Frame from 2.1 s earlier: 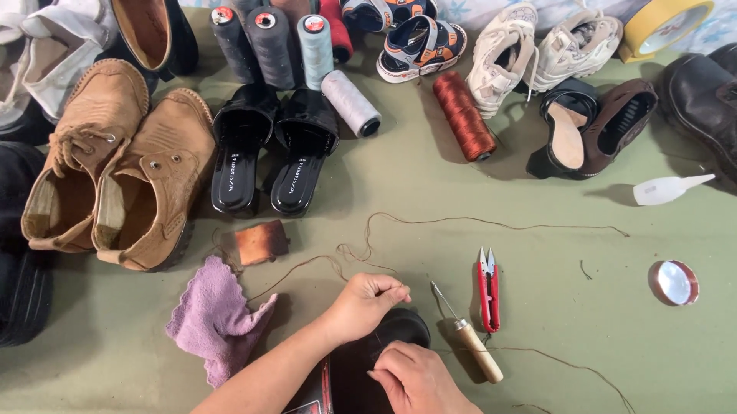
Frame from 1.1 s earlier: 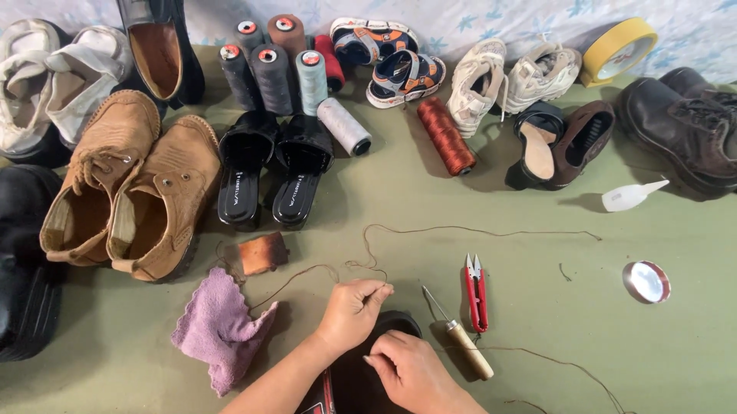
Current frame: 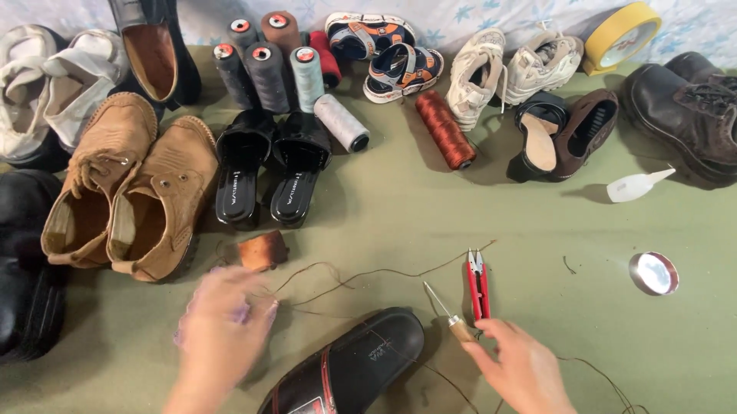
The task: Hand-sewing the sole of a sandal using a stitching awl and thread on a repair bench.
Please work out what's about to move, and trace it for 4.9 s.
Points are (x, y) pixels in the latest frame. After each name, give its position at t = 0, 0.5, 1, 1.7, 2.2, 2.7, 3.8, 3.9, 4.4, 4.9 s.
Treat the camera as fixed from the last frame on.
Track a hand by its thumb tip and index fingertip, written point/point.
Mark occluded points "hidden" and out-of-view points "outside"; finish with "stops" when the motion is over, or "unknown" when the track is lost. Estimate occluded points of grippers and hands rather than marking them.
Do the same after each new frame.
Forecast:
wooden-handled stitching awl: (463, 334) (439, 369) (408, 368) (408, 363) (395, 362) (385, 355) stops
long brown stitching thread: (334, 287) (343, 283) (343, 283) (343, 283) (343, 283) (343, 283) (325, 287) (342, 286) (336, 283) (350, 287)
black slide sandal with red-trimmed strap: (346, 368) (357, 371) (347, 363) (348, 363) (356, 359) (356, 358) (341, 357) stops
left hand: (267, 302)/(266, 283) (365, 348)/(369, 315) (355, 335)/(358, 308) (355, 332)/(355, 309) (354, 333)/(352, 306) (353, 335)/(348, 307) (313, 291)/(315, 296) (344, 295)/(319, 321) (322, 280)/(323, 285) (357, 290)/(333, 313)
right hand: (474, 348)/(479, 332) (437, 383)/(441, 353) (413, 380)/(407, 349) (416, 372)/(404, 346) (403, 370)/(389, 342) (391, 361)/(380, 337) (393, 357)/(383, 332) stops

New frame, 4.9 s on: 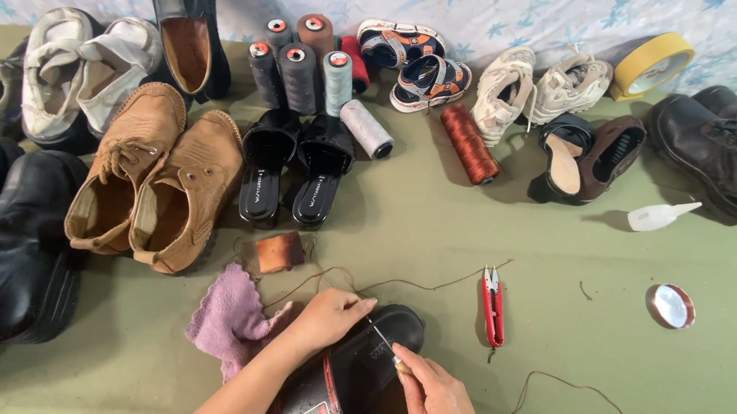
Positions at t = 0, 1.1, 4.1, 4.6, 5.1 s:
wooden-handled stitching awl: (402, 366) (404, 369) (421, 411) hidden hidden
long brown stitching thread: (367, 298) (377, 296) (355, 290) (355, 290) (392, 346)
black slide sandal with red-trimmed strap: (352, 368) (352, 368) (356, 372) (371, 381) (367, 379)
left hand: (374, 301)/(349, 322) (380, 295)/(377, 303) (367, 341)/(373, 317) (393, 345)/(382, 337) (389, 350)/(381, 355)
right hand: (405, 374)/(397, 346) (407, 374)/(396, 347) outside/(419, 389) unknown

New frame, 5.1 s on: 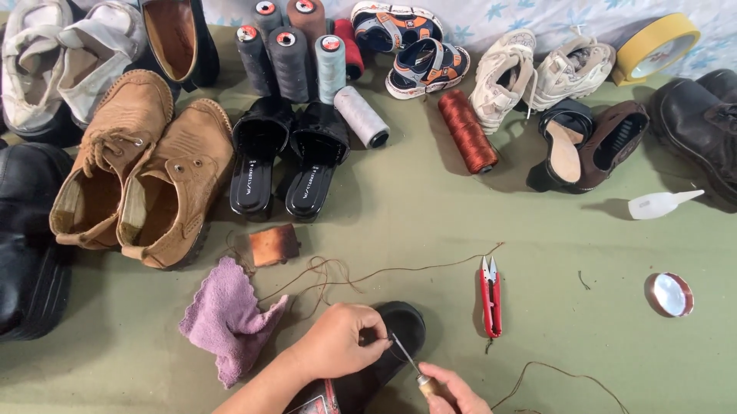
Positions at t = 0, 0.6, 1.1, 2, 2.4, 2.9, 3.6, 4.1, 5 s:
wooden-handled stitching awl: hidden (482, 357) (472, 338) (452, 330) (456, 343) stops
long brown stitching thread: (389, 338) (391, 344) (391, 337) (381, 338) (383, 351) (388, 338) (396, 339) (356, 287) (373, 319)
left hand: (386, 342)/(378, 347) (363, 329)/(391, 335) (348, 338)/(360, 346) (373, 331)/(360, 340) (357, 328)/(349, 336) (365, 324)/(383, 333) (382, 317)/(378, 321) (452, 347)/(440, 353) (367, 302)/(358, 316)

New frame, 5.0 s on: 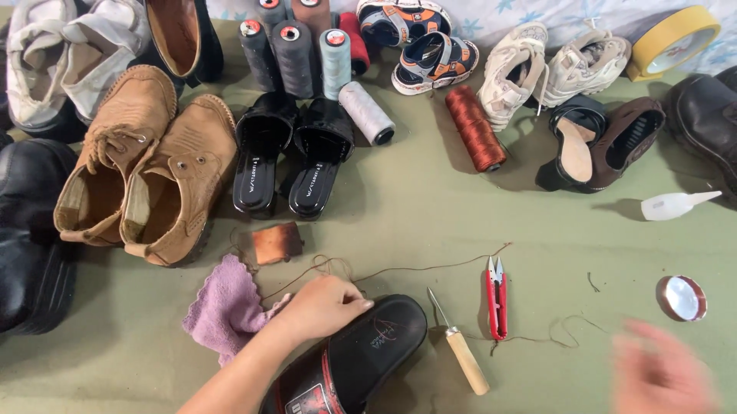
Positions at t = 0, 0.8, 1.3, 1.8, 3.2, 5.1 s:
long brown stitching thread: (377, 319) (370, 304) (374, 316) (390, 331) (379, 324) (343, 285)
left hand: (370, 303)/(361, 316) (354, 257)/(355, 267) (361, 261)/(356, 264) (372, 304)/(355, 316) (379, 296)/(378, 308) (306, 279)/(306, 272)
right hand: (521, 409)/(517, 396) (392, 335)/(388, 328) (390, 340)/(388, 331) (431, 388)/(428, 390) (371, 378)/(381, 380) (564, 413)/(572, 410)

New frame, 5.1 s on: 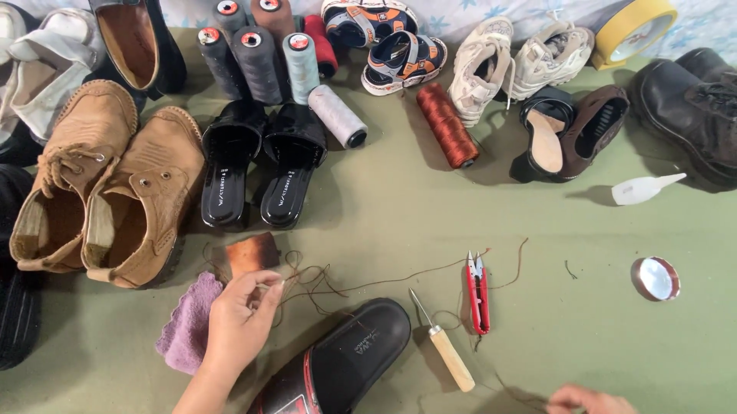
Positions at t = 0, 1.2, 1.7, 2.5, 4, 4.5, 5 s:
wooden-handled stitching awl: (442, 342) (413, 364) (411, 360) (408, 364) (396, 361) (390, 360) (382, 356)
black slide sandal with red-trimmed strap: (335, 366) (343, 373) (343, 371) (344, 371) (357, 364) stops
left hand: (282, 290)/(282, 283) (356, 334)/(350, 319) (356, 332)/(351, 317) (357, 331)/(352, 318) (355, 334)/(342, 336) stops
right hand: (548, 400)/(556, 396) (408, 377)/(412, 353) (407, 380)/(413, 347) (410, 375)/(404, 343) (403, 369)/(391, 340) (396, 367)/(384, 339) (388, 367)/(377, 339)

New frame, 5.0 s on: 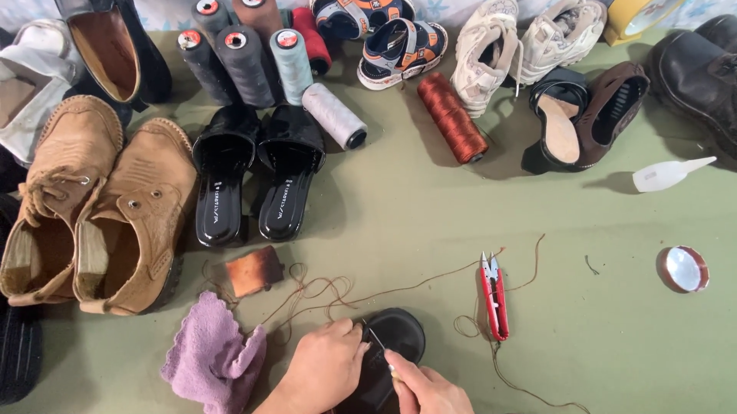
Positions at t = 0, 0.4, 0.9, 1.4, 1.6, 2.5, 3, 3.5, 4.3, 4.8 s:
wooden-handled stitching awl: (395, 371) (405, 376) (410, 379) (409, 379) (410, 379) (410, 377) (410, 378) (410, 377) (411, 379) hidden
long brown stitching thread: (340, 302) (340, 302) (357, 311) (371, 308) (372, 303) (370, 309) (374, 307) (369, 299) (354, 302) (354, 302)
black slide sandal with red-trimmed strap: (370, 380) (364, 385) (353, 385) (353, 385) (353, 385) (353, 385) (353, 385) (353, 385) (355, 387) (358, 391)
left hand: (365, 347)/(353, 349) (360, 342)/(354, 342) (361, 323)/(363, 338) (372, 307)/(367, 320) (370, 303)/(361, 320) (372, 308)/(365, 321) (377, 302)/(369, 316) (363, 299)/(359, 304) (374, 360)/(385, 329) (378, 360)/(378, 333)

